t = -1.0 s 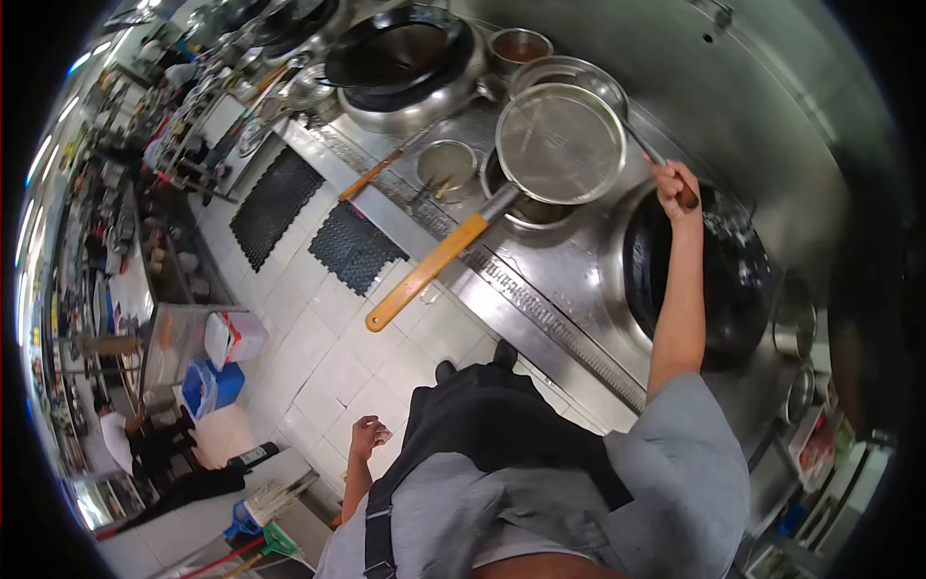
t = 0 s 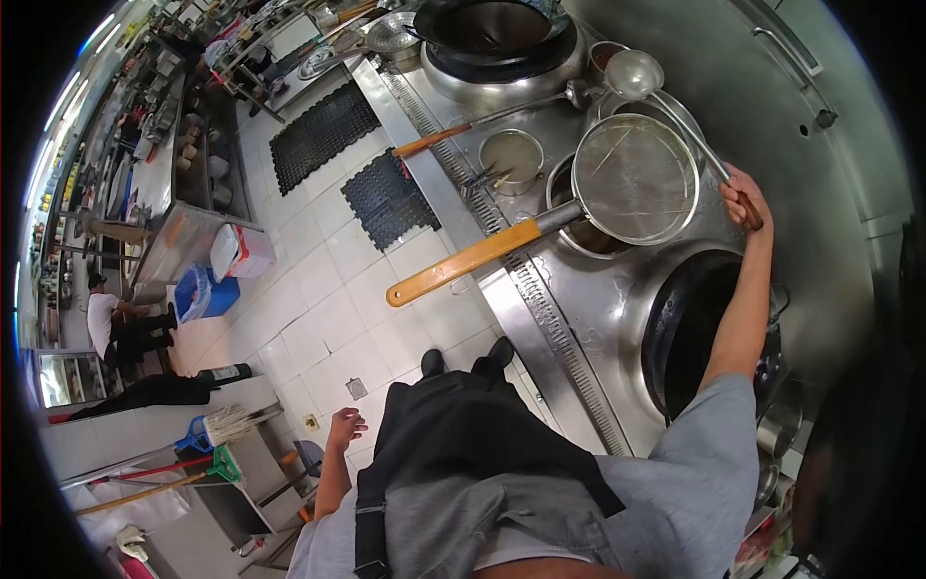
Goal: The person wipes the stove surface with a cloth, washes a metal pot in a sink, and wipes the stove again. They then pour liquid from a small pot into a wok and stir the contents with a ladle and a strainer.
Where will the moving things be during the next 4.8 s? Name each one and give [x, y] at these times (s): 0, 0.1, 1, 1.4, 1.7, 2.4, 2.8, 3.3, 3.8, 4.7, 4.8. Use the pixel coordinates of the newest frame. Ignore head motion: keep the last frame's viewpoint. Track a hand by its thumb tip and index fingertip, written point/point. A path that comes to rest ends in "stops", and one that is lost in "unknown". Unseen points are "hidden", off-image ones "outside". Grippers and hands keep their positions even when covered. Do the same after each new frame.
long steel ladle with dark grip: [692, 133] [680, 126] [699, 232] [680, 299] [548, 368] [516, 322] [559, 370] [572, 391] [568, 43] [490, 123] [496, 127]
large mesh strainer with yellow wooden handle: [566, 214] [566, 214] [566, 214] [566, 214] [563, 220] [554, 193] [554, 193] [565, 193] [564, 229] stops
left hand: [358, 416]/[359, 412] [361, 420]/[362, 417] [353, 373]/[354, 369] [363, 303]/[372, 303] [412, 245]/[444, 270] [322, 306]/[325, 304] [312, 343]/[318, 342] [387, 192]/[406, 202] [380, 208]/[409, 213] [496, 150]/[493, 142] [494, 149]/[490, 141]
right hand: [732, 177]/[713, 163] [725, 175]/[708, 158] [706, 267]/[706, 248] [632, 372]/[657, 357] [502, 434]/[533, 425] [523, 400]/[531, 375] [529, 450]/[543, 431] [501, 486]/[513, 464] [575, 120]/[580, 117] [445, 216]/[479, 210] [448, 220]/[481, 214]

